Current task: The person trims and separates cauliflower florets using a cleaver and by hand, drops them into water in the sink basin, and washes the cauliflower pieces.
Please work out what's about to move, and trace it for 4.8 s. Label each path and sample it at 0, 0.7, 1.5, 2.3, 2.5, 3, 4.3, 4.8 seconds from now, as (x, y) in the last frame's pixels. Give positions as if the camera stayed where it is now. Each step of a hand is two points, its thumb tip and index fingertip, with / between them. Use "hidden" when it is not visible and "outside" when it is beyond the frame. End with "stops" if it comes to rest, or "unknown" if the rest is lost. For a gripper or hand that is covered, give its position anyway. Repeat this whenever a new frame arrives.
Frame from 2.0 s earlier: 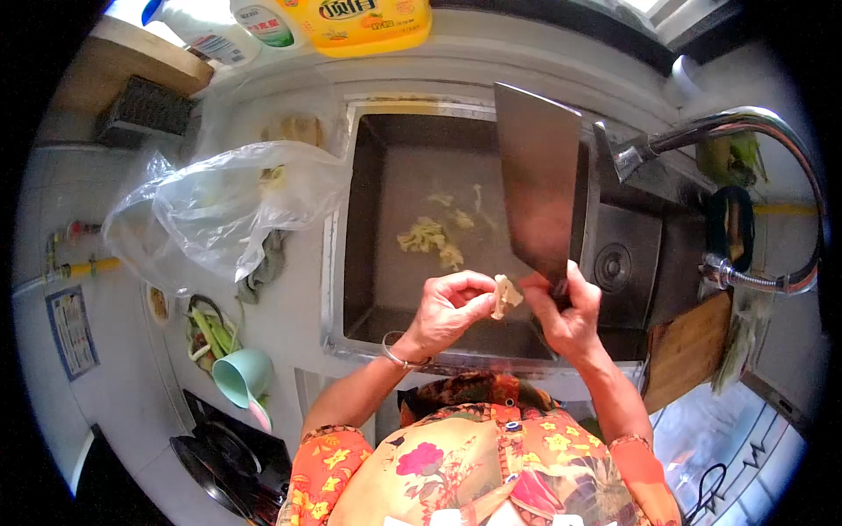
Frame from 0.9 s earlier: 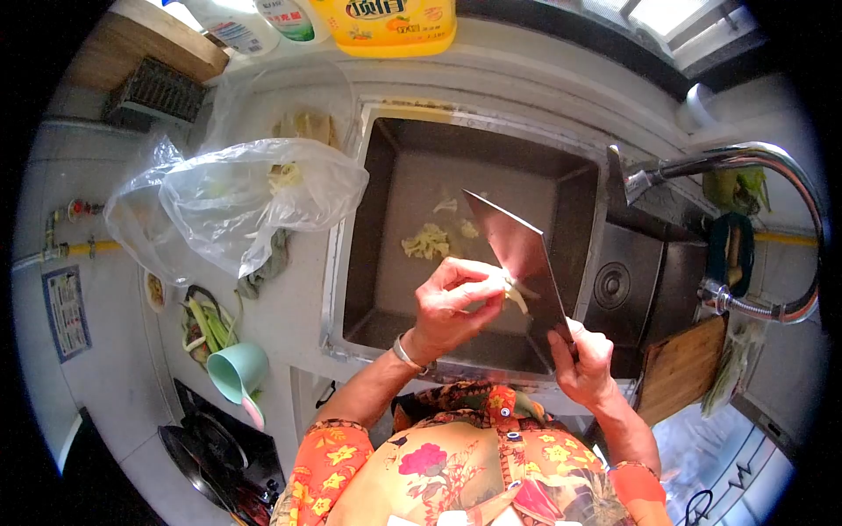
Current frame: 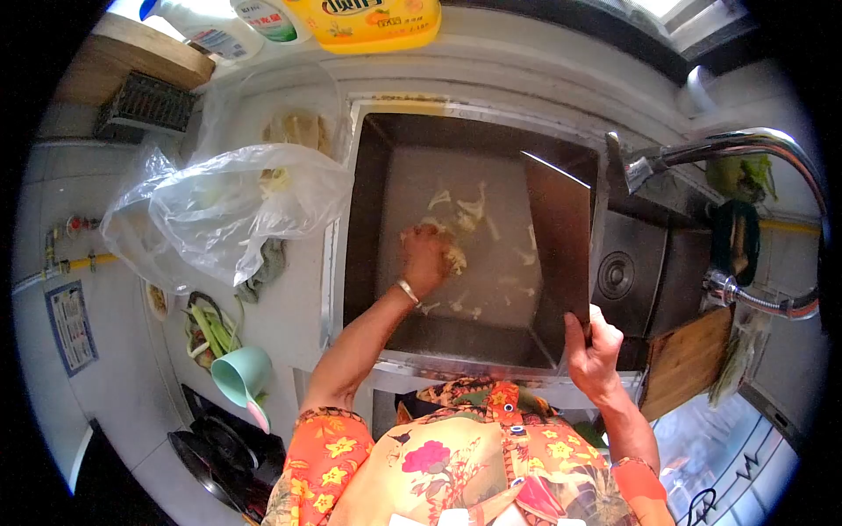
steel cleaver: (562, 241) (548, 239) (535, 258) (533, 262) (525, 262) (513, 260) (568, 202) (538, 193)
medium cauliflower floret: (453, 256) (477, 266) (481, 286) (505, 289) (502, 293) (501, 311) (463, 300) (484, 326)
left hand: (445, 256)/(451, 229) (483, 280)/(480, 250) (483, 306)/(464, 273) (500, 310)/(486, 283) (503, 313)/(490, 287) (520, 325)/(496, 280) (477, 312)/(464, 280) (499, 324)/(503, 307)
right hand: (569, 317)/(570, 298) (560, 324)/(559, 304) (548, 359)/(548, 334) (551, 355)/(548, 333) (552, 355)/(548, 333) (545, 346)/(542, 332) (542, 320)/(552, 290) (534, 314)/(542, 286)

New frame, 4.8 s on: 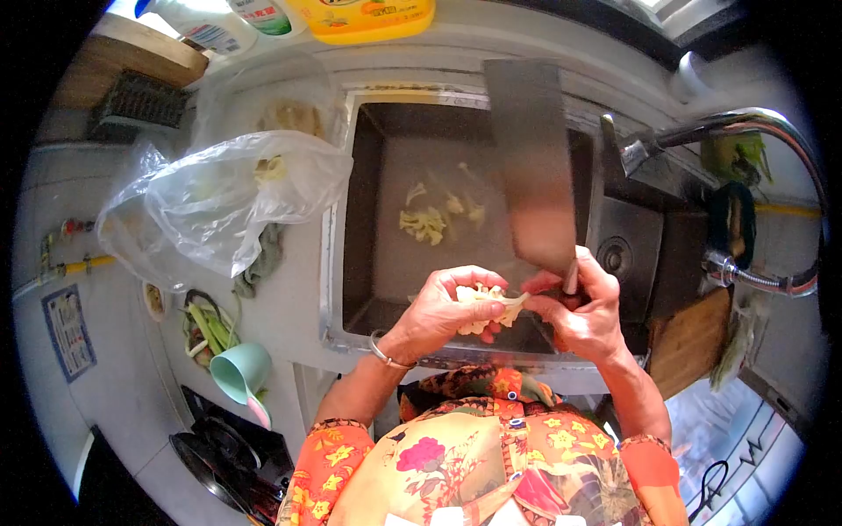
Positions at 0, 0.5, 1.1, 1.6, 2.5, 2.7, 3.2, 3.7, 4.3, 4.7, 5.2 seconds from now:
steel cleaver: (535, 174) (552, 226) (525, 243) (512, 244) (548, 215) (559, 200) (543, 167) (551, 206) (546, 232) (540, 235) (513, 255)
medium cauliflower floret: (487, 308) (472, 268) (485, 271) (487, 287) (469, 256) (481, 272) (464, 270) (481, 259) (498, 268) (497, 271) (497, 281)
left hand: (501, 306)/(504, 289) (480, 276)/(471, 257) (490, 281)/(482, 265) (499, 294)/(495, 275) (466, 250)/(475, 239) (476, 257)/(497, 250) (464, 253)/(479, 252) (468, 267)/(486, 239) (499, 287)/(492, 247) (498, 289)/(492, 261) (495, 294)/(492, 270)
right hand: (536, 294)/(543, 266) (578, 330)/(570, 314) (567, 341)/(557, 311) (564, 341)/(552, 310) (570, 302)/(564, 293) (567, 291)/(566, 265) (537, 269)/(553, 223) (556, 311)/(560, 281) (562, 340)/(561, 308) (560, 342)/(557, 318) (554, 349)/(547, 313)

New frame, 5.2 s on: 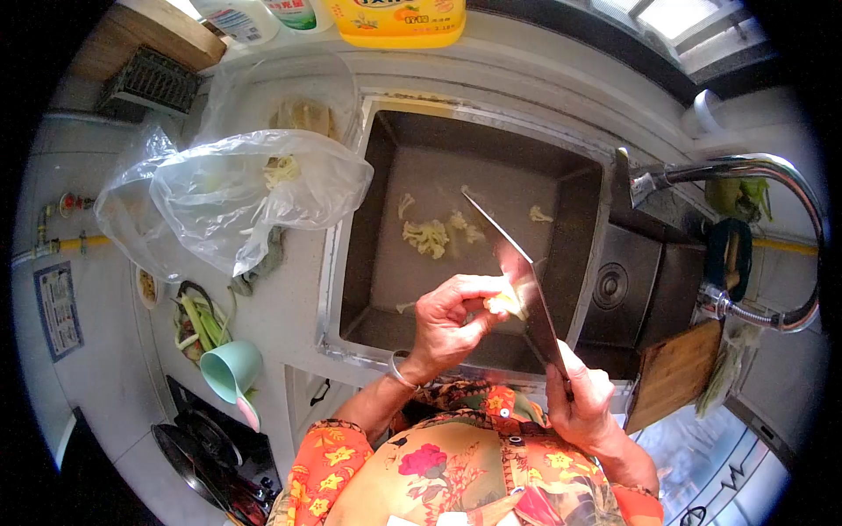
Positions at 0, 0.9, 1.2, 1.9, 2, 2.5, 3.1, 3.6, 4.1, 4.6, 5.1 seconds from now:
steel cleaver: (522, 279) (518, 275) (639, 237) (558, 200) (539, 203) (539, 192) (523, 243) (441, 362) (526, 248) (534, 233) (509, 227)
medium cauliflower floret: (504, 302) (505, 317) (515, 319) (508, 319) (504, 323) (478, 311) (490, 301) (501, 298) (463, 278) (475, 283) (493, 282)
left hand: (500, 315)/(500, 292) (498, 323)/(500, 306) (506, 336)/(502, 310) (516, 335)/(518, 319) (515, 339)/(517, 323) (470, 313)/(482, 308) (478, 301)/(489, 295) (462, 313)/(482, 311) (471, 278)/(475, 270) (475, 282)/(482, 270) (492, 282)/(494, 275)
right hand: (554, 372)/(552, 338) (548, 368)/(548, 342) (538, 359)/(582, 321) (544, 320)/(569, 246) (539, 325)/(559, 248) (547, 307)/(566, 232) (528, 334)/(530, 315) (522, 351)/(518, 324) (550, 323)/(547, 294) (543, 321)/(542, 305) (524, 322)/(524, 291)

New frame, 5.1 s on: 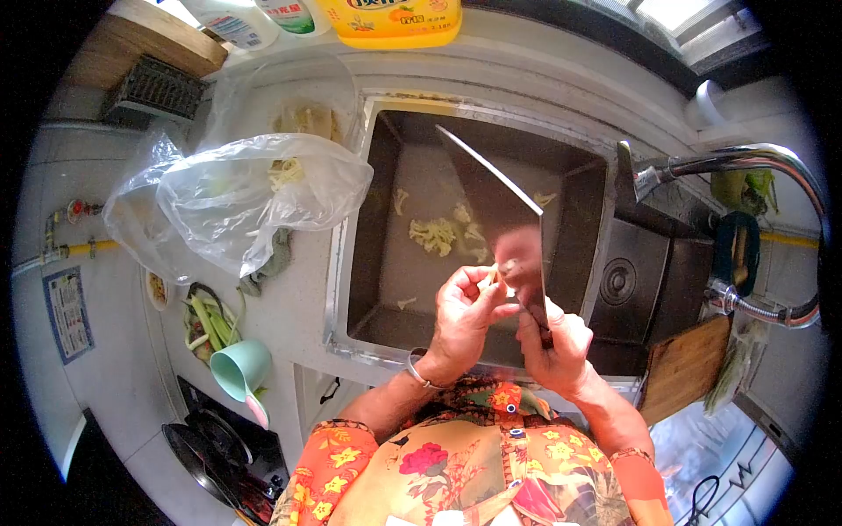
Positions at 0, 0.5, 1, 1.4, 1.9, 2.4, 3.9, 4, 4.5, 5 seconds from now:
steel cleaver: (510, 224) (513, 237) (552, 230) (500, 199) (516, 188) (531, 225) (526, 271) (518, 282) (497, 292) (494, 300)
medium cauliflower floret: (496, 279) (500, 276) (519, 282) (512, 300) (494, 313) (502, 330) hidden hidden hidden hidden
large cauliflower floret: (433, 235) (433, 235) (433, 235) (433, 235) (433, 235) (433, 235) (482, 296) (482, 299) (489, 298) (499, 307)
left hand: (495, 279)/(498, 272) (500, 285)/(499, 276) (516, 290)/(508, 285) (521, 309)/(516, 300) (501, 322)/(498, 319) (510, 335)/(508, 326) (519, 330)/(474, 272) (517, 331)/(476, 275) (506, 330)/(480, 274) (503, 330)/(486, 293)
right hand: (527, 319)/(525, 288) (532, 316)/(534, 297) (543, 308)/(546, 296) (535, 301)/(538, 250) (538, 293)/(548, 239) (538, 322)/(548, 286) (558, 368)/(554, 340) (558, 374)/(554, 345) (556, 383)/(547, 355) (547, 385)/(540, 356)

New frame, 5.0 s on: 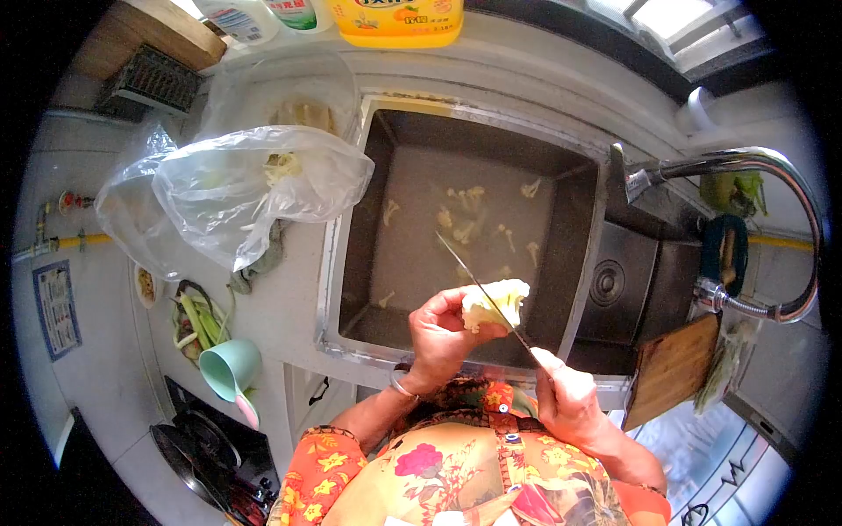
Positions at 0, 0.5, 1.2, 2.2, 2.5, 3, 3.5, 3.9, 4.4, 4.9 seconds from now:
steel cleaver: (488, 297) (491, 285) (572, 210) (492, 212) (515, 207) (492, 209) (492, 197) (481, 211) (473, 217) (499, 195)
large cauliflower floret: (495, 304) (496, 310) (506, 317) (507, 335) (520, 319) (491, 319) (479, 338) (480, 345) (492, 331) (484, 333)
left hand: (498, 327)/(481, 290) (500, 329)/(484, 296) (491, 339)/(486, 292) (494, 326)/(492, 318) (471, 304)/(461, 264) (492, 338)/(493, 308) (492, 336)/(504, 315) (488, 330)/(506, 326) (493, 331)/(491, 320) (481, 316)/(491, 311)
right hand: (541, 381)/(535, 352) (538, 371)/(535, 342) (521, 327)/(544, 310) (521, 326)/(520, 265) (527, 310)/(533, 257) (523, 318)/(523, 261) (511, 327)/(522, 235) (508, 332)/(509, 250) (512, 329)/(506, 254) (510, 318)/(520, 239)

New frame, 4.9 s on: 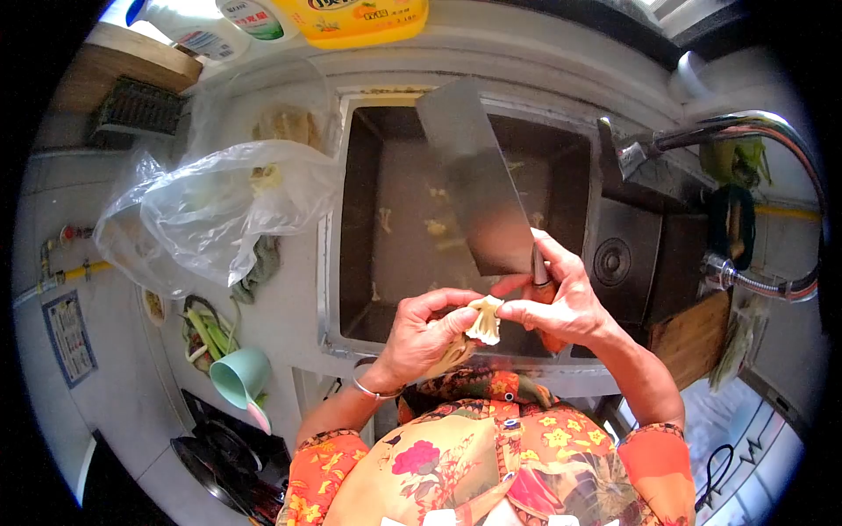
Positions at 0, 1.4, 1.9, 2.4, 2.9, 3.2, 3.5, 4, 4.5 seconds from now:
steel cleaver: (479, 184) (486, 217) (494, 265) (486, 276) (479, 259) (484, 268) (482, 271) (489, 257) (552, 213)
large cauliflower floret: (474, 329) (453, 288) (468, 280) (474, 293) (485, 291) (477, 293) (478, 299) (482, 299) (461, 303)
left hand: (472, 310)/(483, 304) (464, 292)/(450, 279) (469, 301)/(463, 292) (477, 311)/(473, 309) (487, 320)/(483, 311) (480, 317)/(475, 304) (480, 320)/(475, 311) (485, 320)/(481, 312) (468, 312)/(458, 297)
right hand: (501, 312)/(507, 228) (546, 318)/(529, 278) (549, 364)/(534, 328) (545, 370)/(529, 334) (534, 358)/(520, 319) (540, 363)/(523, 325) (537, 365)/(521, 327) (530, 356)/(521, 319) (556, 320)/(550, 317)

